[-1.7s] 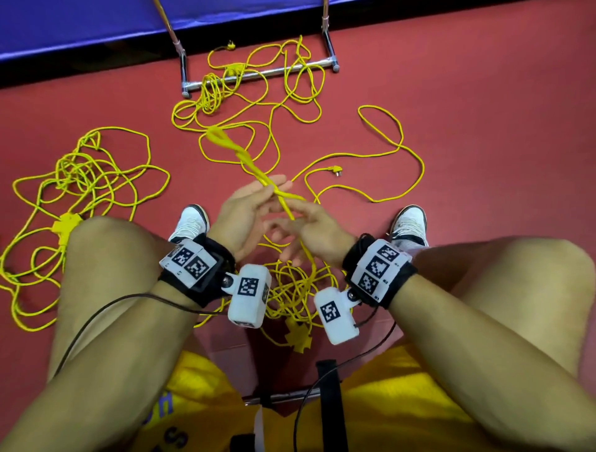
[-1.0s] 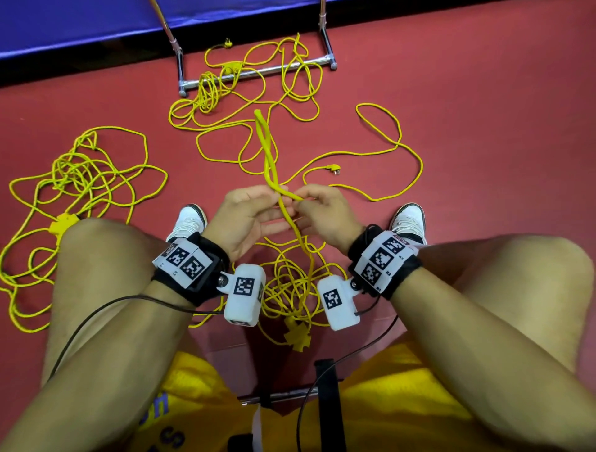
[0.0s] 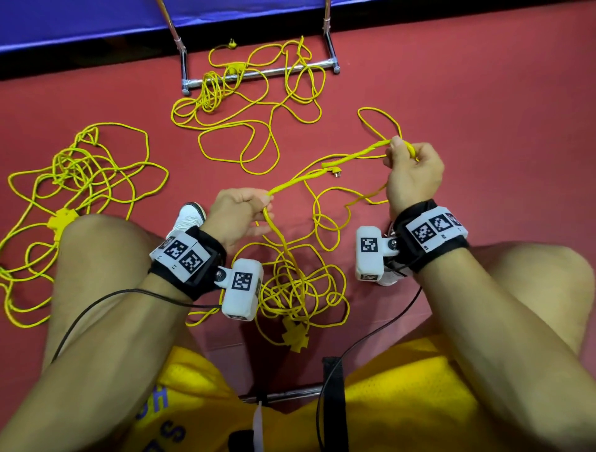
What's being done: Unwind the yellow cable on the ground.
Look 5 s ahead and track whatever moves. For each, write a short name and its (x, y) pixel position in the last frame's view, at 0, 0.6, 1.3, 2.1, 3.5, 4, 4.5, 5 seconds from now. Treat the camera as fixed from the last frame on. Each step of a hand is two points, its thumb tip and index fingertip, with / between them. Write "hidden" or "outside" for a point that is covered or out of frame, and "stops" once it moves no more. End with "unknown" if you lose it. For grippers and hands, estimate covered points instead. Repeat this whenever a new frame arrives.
left hand: (267, 198)/(273, 200) (287, 203)/(295, 203) (264, 188)/(273, 186) (280, 201)/(286, 199) (260, 186)/(265, 179) (255, 189)/(261, 185) (256, 186)/(265, 184) (259, 176)/(265, 171)
right hand: (395, 138)/(396, 156) (326, 198)/(321, 188) (303, 201)/(316, 200) (326, 168)/(332, 191) (317, 203)/(309, 218) (321, 183)/(332, 183) (336, 171)/(341, 187) (326, 214)/(344, 225)

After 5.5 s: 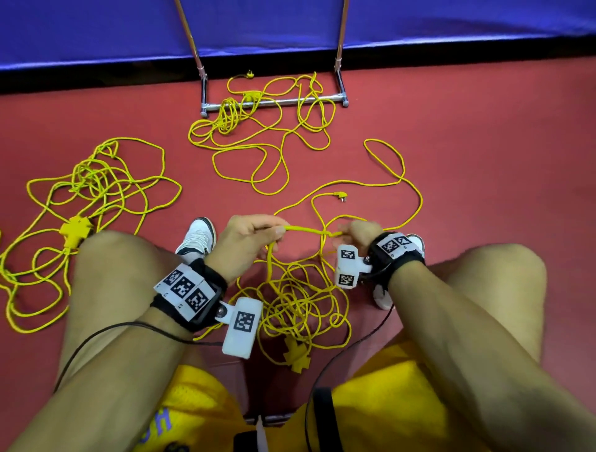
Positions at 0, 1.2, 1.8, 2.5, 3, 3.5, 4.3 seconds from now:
left hand: (283, 229)/(291, 227) (281, 231)/(286, 230) (277, 232)/(283, 230) (288, 248)/(293, 247) (290, 244)/(301, 242) (301, 263)/(304, 257) (315, 237)/(323, 239)
right hand: (338, 231)/(337, 237) (390, 193)/(389, 184) (357, 238)/(362, 240) (345, 188)/(335, 184) (364, 169)/(368, 170) (360, 185)/(372, 192) (339, 202)/(331, 207)

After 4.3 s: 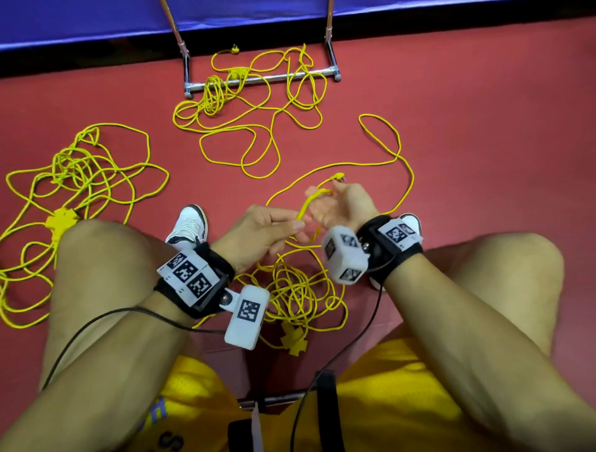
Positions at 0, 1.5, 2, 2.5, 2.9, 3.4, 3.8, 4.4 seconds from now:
left hand: (301, 222)/(311, 224) (282, 225)/(291, 227) (283, 230)/(286, 225) (287, 230)/(293, 236) (291, 246)/(289, 253) (273, 220)/(288, 215) (275, 221)/(279, 207) (257, 182)/(287, 206)
right hand: (328, 183)/(319, 190) (318, 175)/(319, 172) (320, 181)/(325, 190) (384, 166)/(379, 157) (338, 208)/(332, 207) (351, 156)/(343, 151) (340, 157)/(342, 161) (268, 241)/(270, 242)

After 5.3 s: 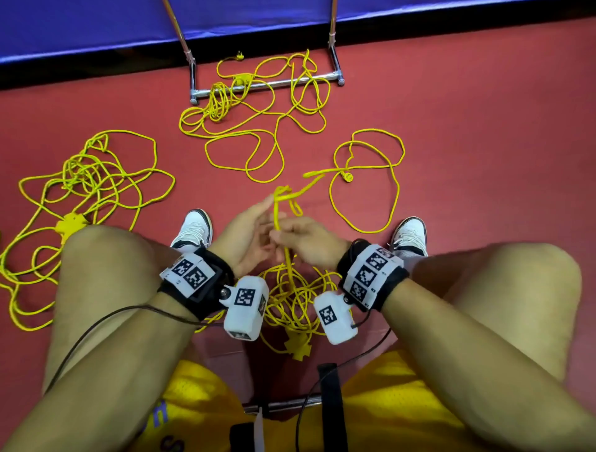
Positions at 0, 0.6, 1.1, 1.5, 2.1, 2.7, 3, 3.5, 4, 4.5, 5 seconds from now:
left hand: (275, 199)/(290, 216) (274, 219)/(283, 203) (255, 216)/(257, 206) (234, 212)/(235, 203) (276, 227)/(279, 215) (281, 212)/(286, 209) (251, 211)/(254, 206) (248, 193)/(245, 187) (254, 204)/(255, 198) (262, 204)/(270, 209) (258, 200)/(270, 204)
right hand: (271, 233)/(277, 251) (271, 228)/(282, 216) (339, 166)/(339, 175) (405, 170)/(398, 181) (304, 230)/(302, 212) (288, 208)/(286, 217) (361, 155)/(351, 164) (327, 185)/(309, 192) (319, 178)/(332, 186) (319, 169)/(327, 189) (328, 172)/(337, 187)

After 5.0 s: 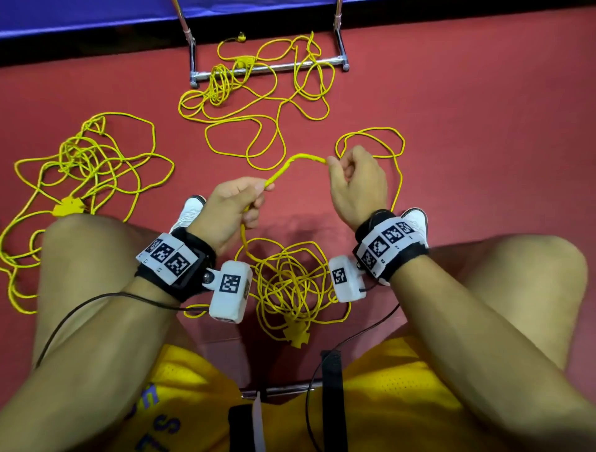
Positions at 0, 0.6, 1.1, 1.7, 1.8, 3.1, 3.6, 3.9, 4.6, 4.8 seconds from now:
left hand: (261, 186)/(273, 190) (287, 243)/(290, 248) (281, 194)/(290, 192) (291, 224)/(301, 229) (282, 195)/(292, 205) (256, 195)/(254, 191) (280, 193)/(291, 199) (272, 185)/(288, 190) (279, 194)/(276, 194) (289, 201)/(287, 203)
right hand: (332, 159)/(341, 175) (370, 179)/(368, 171) (285, 254)/(280, 254) (348, 163)/(344, 156) (308, 181)/(301, 176) (290, 179)/(306, 193) (309, 179)/(303, 196) (299, 181)/(305, 203) (318, 179)/(313, 227) (317, 172)/(292, 198)

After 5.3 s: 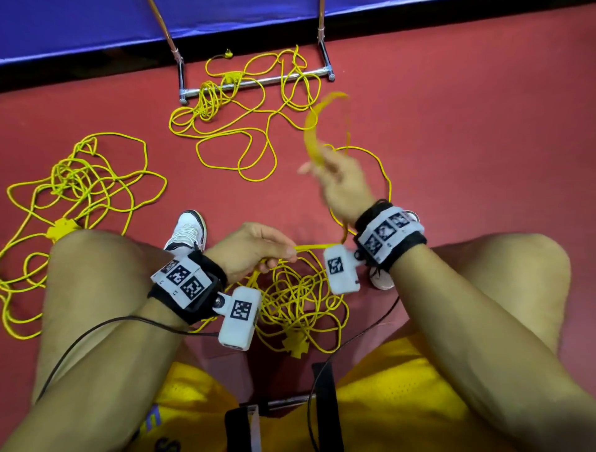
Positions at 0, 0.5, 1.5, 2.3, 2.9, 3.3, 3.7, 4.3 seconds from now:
left hand: (291, 252)/(293, 251) (263, 216)/(260, 224) (283, 219)/(290, 217) (255, 189)/(270, 198) (272, 226)/(294, 214) (268, 204)/(282, 222) (255, 197)/(268, 202) (282, 206)/(290, 232)
right hand: (316, 167)/(308, 146) (358, 182)/(355, 176) (318, 186)/(297, 210) (276, 262)/(263, 266) (304, 201)/(306, 204) (312, 210)/(291, 181) (277, 244)/(267, 231) (307, 177)/(311, 201)

